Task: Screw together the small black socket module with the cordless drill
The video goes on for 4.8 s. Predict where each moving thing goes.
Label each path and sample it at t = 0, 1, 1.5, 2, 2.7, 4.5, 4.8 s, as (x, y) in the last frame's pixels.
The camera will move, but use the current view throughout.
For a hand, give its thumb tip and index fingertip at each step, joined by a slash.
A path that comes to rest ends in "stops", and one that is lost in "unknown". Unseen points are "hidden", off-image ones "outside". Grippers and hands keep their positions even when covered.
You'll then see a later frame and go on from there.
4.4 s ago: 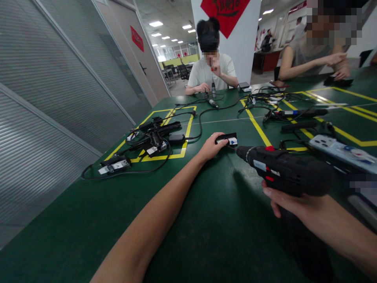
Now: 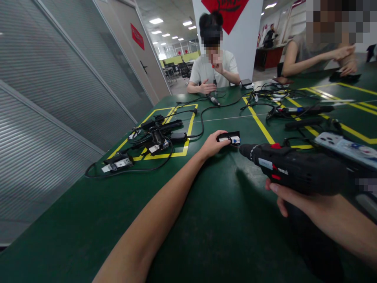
right hand: (270, 184)/(270, 196) (269, 184)/(266, 192) (268, 184)/(284, 215) (269, 185)/(269, 200) (269, 183)/(284, 214) (269, 180)/(267, 183) (270, 181)/(267, 187)

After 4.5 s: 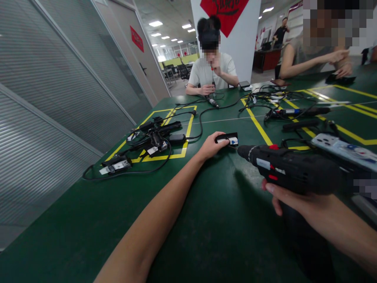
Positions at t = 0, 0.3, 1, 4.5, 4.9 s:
right hand: (266, 182)/(265, 184) (267, 182)/(265, 189) (266, 180)/(268, 194) unknown

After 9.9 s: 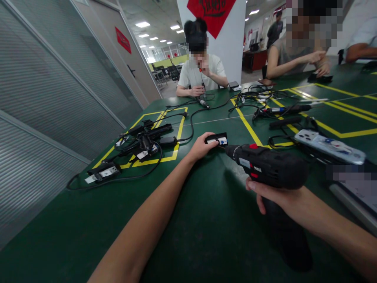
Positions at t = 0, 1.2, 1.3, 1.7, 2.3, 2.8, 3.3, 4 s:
right hand: (249, 182)/(247, 191) (250, 181)/(256, 203) (250, 180)/(254, 201) (252, 180)/(249, 194) (252, 181)/(250, 188) (254, 181)/(249, 187) (251, 182)/(266, 212) (251, 182)/(260, 207)

